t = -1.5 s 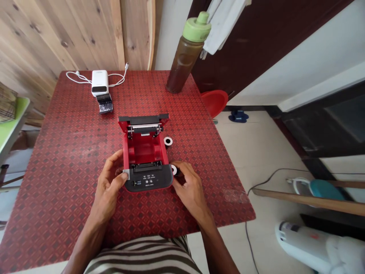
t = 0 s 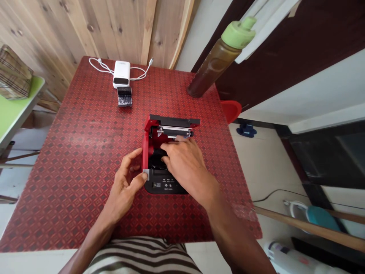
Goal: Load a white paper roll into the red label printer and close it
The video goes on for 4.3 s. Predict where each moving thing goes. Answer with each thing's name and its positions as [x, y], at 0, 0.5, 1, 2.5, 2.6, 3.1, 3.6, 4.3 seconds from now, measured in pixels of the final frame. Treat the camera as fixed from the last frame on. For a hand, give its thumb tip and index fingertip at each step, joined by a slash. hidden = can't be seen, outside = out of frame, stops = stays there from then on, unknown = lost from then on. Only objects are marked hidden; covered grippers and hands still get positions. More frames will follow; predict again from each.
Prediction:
left hand: [148, 169]/[144, 151] [149, 169]/[144, 151] [137, 116]/[149, 116] [142, 163]/[143, 146] [145, 171]/[143, 149] [149, 167]/[144, 149] [149, 168]/[145, 148] [139, 167]/[142, 150]
right hand: [166, 152]/[162, 157] [163, 171]/[157, 175] [176, 168]/[171, 174] [185, 186]/[194, 168] [185, 191]/[195, 169] [170, 193]/[175, 170] [170, 190]/[174, 171] [168, 155]/[155, 155]

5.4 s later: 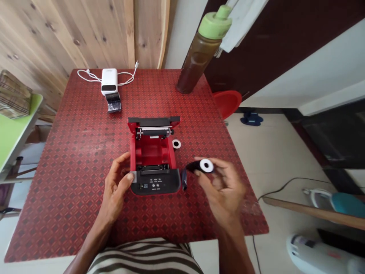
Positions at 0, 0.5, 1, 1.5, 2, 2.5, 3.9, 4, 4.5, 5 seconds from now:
black-wrapped white paper roll, narrow core: [205, 166] [183, 173] stops
black-wrapped white paper roll, wide core: [176, 145] [176, 145] [177, 145] [213, 153] [148, 158] [147, 152] [148, 156] [149, 157] [152, 161] hidden
left hand: [131, 171]/[131, 154] [130, 170]/[130, 154] [131, 170]/[131, 154] [132, 171]/[132, 154] [134, 170]/[134, 156] [133, 169]/[133, 155] [133, 170]/[133, 156] [129, 168]/[131, 154] [126, 127]/[135, 134] [140, 163]/[133, 144]
right hand: [195, 169]/[202, 161] [181, 179]/[179, 166] [177, 153]/[176, 145] [200, 160]/[198, 148] [158, 161]/[153, 158] [158, 155]/[152, 156] [152, 172]/[144, 171] [153, 170]/[146, 176] [166, 175]/[154, 176] [161, 178]/[157, 169]

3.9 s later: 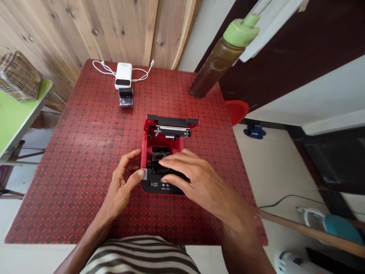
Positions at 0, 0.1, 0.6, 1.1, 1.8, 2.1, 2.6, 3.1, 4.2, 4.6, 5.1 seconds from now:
black-wrapped white paper roll, wide core: [161, 155] [162, 156] [165, 160] hidden hidden hidden hidden [160, 157] [156, 151] [196, 152] [192, 140]
left hand: [144, 167]/[143, 153] [140, 164]/[142, 150] [147, 123]/[152, 131] [151, 160]/[145, 141] [147, 165]/[143, 146] [147, 169]/[143, 148] [143, 167]/[140, 147] [141, 168]/[139, 147] [138, 168]/[138, 149] stops
right hand: [163, 171]/[155, 169] [165, 169]/[156, 174] [177, 176]/[166, 175] [173, 179]/[170, 169] [181, 182]/[189, 165] [178, 186]/[190, 165] [174, 186]/[187, 164] [187, 172]/[184, 161] [161, 152]/[156, 150] [192, 157]/[195, 146] [186, 142]/[192, 139]

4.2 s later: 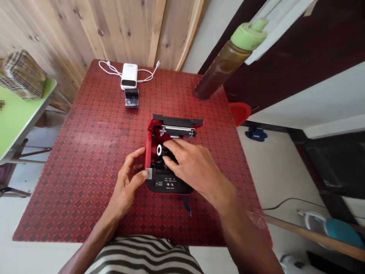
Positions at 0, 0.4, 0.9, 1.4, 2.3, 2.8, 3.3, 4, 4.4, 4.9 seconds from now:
black-wrapped white paper roll, narrow core: [199, 177] [199, 177] [199, 177] [199, 177] [229, 182] [182, 162] [164, 154] stops
black-wrapped white paper roll, wide core: [164, 151] [207, 153] [200, 141] [193, 150] stops
left hand: [146, 168]/[145, 150] [146, 167]/[146, 149] [145, 166]/[145, 149] [147, 166]/[144, 149] [145, 166]/[144, 150] [148, 167]/[146, 152] [154, 175]/[153, 158] stops
right hand: [168, 153]/[163, 151] [201, 159]/[204, 148] [193, 143]/[198, 140] [187, 155]/[186, 145] [214, 185]/[210, 175] [179, 167]/[177, 161] [168, 157]/[162, 157] [167, 151]/[161, 156] [177, 158]/[158, 159] [166, 162]/[165, 174]

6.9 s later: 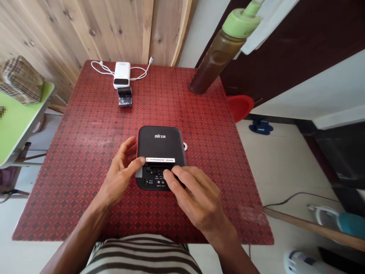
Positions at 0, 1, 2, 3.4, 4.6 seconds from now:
black-wrapped white paper roll, narrow core: hidden hidden hidden [153, 154] [188, 179]
left hand: [146, 154]/[139, 137] [139, 167]/[138, 146] stops
right hand: [173, 176]/[161, 176] [180, 193]/[190, 168] [164, 187]/[172, 168] [158, 150]/[155, 151] [182, 183]/[178, 177]

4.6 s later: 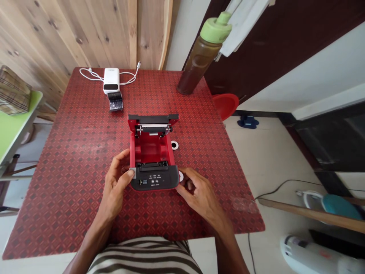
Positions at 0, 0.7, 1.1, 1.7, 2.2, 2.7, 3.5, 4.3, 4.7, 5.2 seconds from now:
black-wrapped white paper roll, wide core: [175, 145] [175, 146] [208, 148] [142, 152] [145, 153] [140, 154] [145, 152] hidden hidden hidden
left hand: [132, 168]/[131, 151] [132, 168]/[131, 150] [133, 167]/[131, 150] [134, 168]/[132, 152] [134, 168]/[132, 152] [135, 168]/[133, 152] [126, 135]/[124, 119] [137, 155]/[132, 140] [138, 155]/[133, 140] [133, 169]/[130, 150]
right hand: [177, 181]/[173, 176] [169, 150]/[170, 145] [198, 159]/[196, 147] [156, 154]/[148, 151] [151, 149]/[147, 151] [156, 152]/[141, 152] [159, 162]/[149, 165] [166, 170]/[154, 160] [163, 170]/[157, 162] [174, 184]/[179, 170]

